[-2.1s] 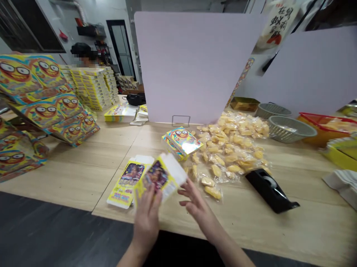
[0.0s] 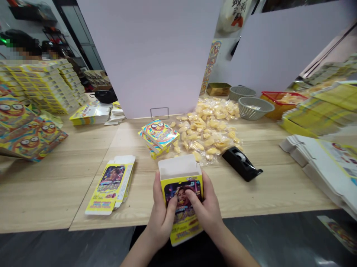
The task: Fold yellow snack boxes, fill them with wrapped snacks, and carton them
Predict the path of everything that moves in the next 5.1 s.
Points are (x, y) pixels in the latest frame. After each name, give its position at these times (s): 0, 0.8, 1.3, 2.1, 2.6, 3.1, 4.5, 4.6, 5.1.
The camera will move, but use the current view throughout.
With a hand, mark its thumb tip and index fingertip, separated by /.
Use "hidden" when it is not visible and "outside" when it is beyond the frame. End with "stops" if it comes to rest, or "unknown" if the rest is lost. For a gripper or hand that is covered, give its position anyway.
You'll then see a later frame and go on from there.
yellow snack box: (182, 204) (177, 221) (175, 219) (181, 204) (176, 186) (174, 181) (179, 183) (180, 184) (190, 219)
left hand: (172, 195)/(156, 173) (171, 191)/(162, 178) (174, 196)/(164, 179) (170, 188)/(169, 182) (167, 187)/(166, 180) (169, 184)/(170, 179) (170, 192)/(179, 179) (170, 192)/(178, 180) (172, 190)/(176, 182)
right hand: (187, 190)/(198, 167) (193, 193)/(180, 185) (185, 186)/(176, 183) (224, 186)/(227, 172) (255, 167)/(256, 167) (258, 176)/(253, 177) (185, 182)/(190, 165) (184, 182)/(190, 165) (184, 192)/(181, 188)

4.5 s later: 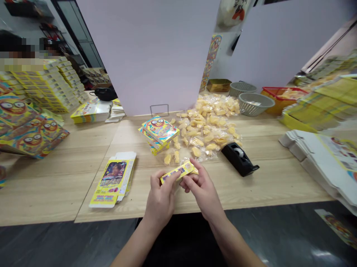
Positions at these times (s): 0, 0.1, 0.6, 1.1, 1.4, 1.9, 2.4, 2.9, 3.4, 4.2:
yellow snack box: (178, 177) (179, 177) (189, 209) (167, 205) (170, 203) (168, 192) (162, 189) stops
wrapped yellow snack: (194, 171) (194, 171) (194, 171) (194, 171) (194, 171) (193, 172) (180, 182) (179, 182) (179, 182) hidden
wrapped yellow snack: (189, 163) (189, 163) (189, 163) (189, 163) (189, 163) (190, 164) (199, 172) (209, 181) (189, 189) hidden
left hand: (170, 185)/(178, 172) (170, 185)/(177, 173) (171, 182)/(175, 176) (144, 190)/(153, 178) (152, 203)/(158, 182) (173, 217)/(170, 177) (169, 211)/(168, 176) stops
right hand: (185, 175)/(190, 159) (183, 175)/(189, 160) (183, 185)/(180, 181) (159, 205)/(155, 194) (156, 210)/(151, 200) (193, 175)/(188, 164) (185, 193)/(178, 187) (207, 186)/(205, 180) (186, 192)/(185, 190) (180, 183)/(173, 179)

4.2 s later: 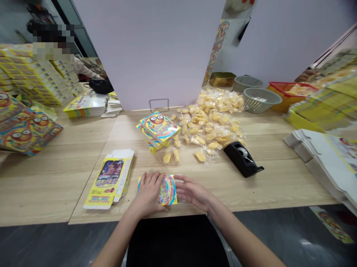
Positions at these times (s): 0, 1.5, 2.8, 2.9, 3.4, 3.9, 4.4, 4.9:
yellow snack box: (159, 190) (161, 186) (157, 184) (158, 183) (183, 180) (181, 186) (175, 182) (176, 184)
wrapped yellow snack: (176, 156) (191, 185) hidden hidden hidden hidden hidden hidden
left hand: (168, 211)/(167, 176) (168, 202)/(169, 173) (168, 200)/(166, 172) (169, 200)/(165, 171) (191, 189)/(167, 166) (166, 186)/(162, 176) (168, 185)/(160, 174) (169, 185)/(171, 177)
right hand: (180, 185)/(173, 179) (194, 193)/(187, 183) (174, 176)/(174, 173) (170, 175)/(171, 171) (195, 181)/(187, 171) (194, 185)/(178, 181) (181, 184)/(171, 174) (185, 182)/(171, 174)

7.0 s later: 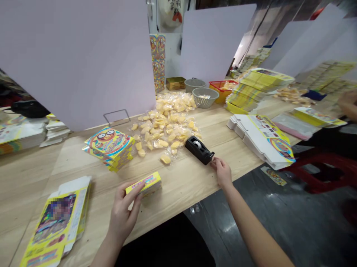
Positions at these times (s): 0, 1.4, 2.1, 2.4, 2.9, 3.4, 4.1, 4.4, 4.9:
yellow snack box: (144, 188) (151, 183) (137, 194) (113, 142) (110, 139) stops
yellow snack box: (55, 226) (55, 226) (55, 226) (53, 233) (99, 216) (142, 209) (143, 210) (142, 233) (133, 243)
left hand: (138, 195)/(144, 183) (146, 188)/(147, 184) (122, 212)/(105, 197) (81, 221)/(75, 209) (104, 245)/(97, 234) (134, 222)/(140, 219) (141, 216)/(130, 191) (135, 210)/(131, 195) (136, 207)/(127, 193)
right hand: (215, 158)/(212, 160) (149, 187)/(159, 168) (139, 193)/(128, 181) (125, 137)/(135, 139) (118, 212)/(121, 195) (151, 199)/(154, 191) (151, 192)/(158, 173) (151, 199)/(155, 199) (148, 203)/(135, 200)

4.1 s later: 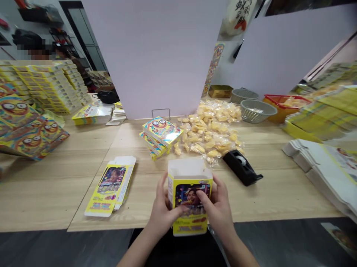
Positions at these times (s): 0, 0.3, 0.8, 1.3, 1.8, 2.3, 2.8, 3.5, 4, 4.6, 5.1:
yellow snack box: (190, 202) (189, 221) (182, 226) (183, 225) (184, 224) (193, 181) (194, 183) (196, 180) (193, 181) (188, 187) (175, 195)
wrapped yellow snack: (211, 160) (211, 160) (211, 160) (211, 160) (211, 160) (211, 160) (211, 160) (211, 160) (211, 160) (211, 160) (198, 163)
left hand: (185, 206)/(173, 180) (181, 199)/(176, 184) (180, 197)/(171, 181) (183, 204)/(171, 183) (179, 195)/(181, 187) (184, 187)/(184, 179) (184, 184)/(189, 176) (185, 183)/(185, 178) (184, 189)/(193, 178) (166, 183)/(168, 173) (176, 213)/(174, 183)
right hand: (198, 189)/(204, 173) (197, 195)/(200, 196) (199, 197)/(186, 190) (189, 190)/(181, 185) (206, 193)/(200, 191) (250, 183)/(249, 175) (258, 170)/(258, 171) (215, 185)/(218, 169) (198, 180)/(204, 167) (190, 195)/(186, 182) (195, 165)/(195, 161)

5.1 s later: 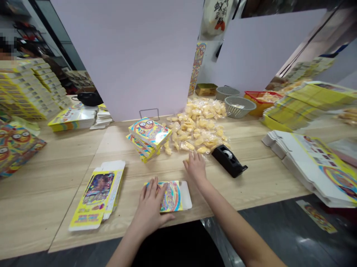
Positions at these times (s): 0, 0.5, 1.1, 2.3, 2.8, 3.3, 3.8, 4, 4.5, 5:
yellow snack box: (167, 197) (162, 200) (163, 198) (159, 198) (159, 198) (160, 197) (159, 198) (157, 197) stops
wrapped yellow snack: (188, 162) (188, 178) (188, 178) (188, 178) (188, 178) (180, 195) hidden hidden hidden hidden
wrapped yellow snack: hidden hidden (189, 176) (189, 176) (189, 176) (189, 176) (189, 176) (189, 176) (190, 187) hidden
wrapped yellow snack: hidden hidden (222, 165) (205, 179) (199, 183) hidden hidden hidden hidden hidden
wrapped yellow snack: hidden hidden hidden (204, 152) (204, 152) (204, 152) (204, 152) (204, 152) (206, 151) (194, 191)
left hand: (169, 215)/(166, 185) (157, 218)/(161, 187) (160, 216)/(161, 186) (161, 217)/(161, 185) (169, 216)/(168, 186) (163, 216)/(165, 185) (164, 215)/(166, 185) (163, 214)/(164, 184) (192, 202)/(186, 185) (181, 198)/(180, 187)
right hand: (185, 165)/(185, 161) (192, 146)/(188, 143) (221, 166)/(219, 166) (205, 178)/(198, 174) (198, 176)/(194, 180) (183, 203)/(179, 188) (177, 199)/(173, 188) (179, 193)/(172, 188) (203, 154)/(207, 151) (203, 188)/(197, 176)

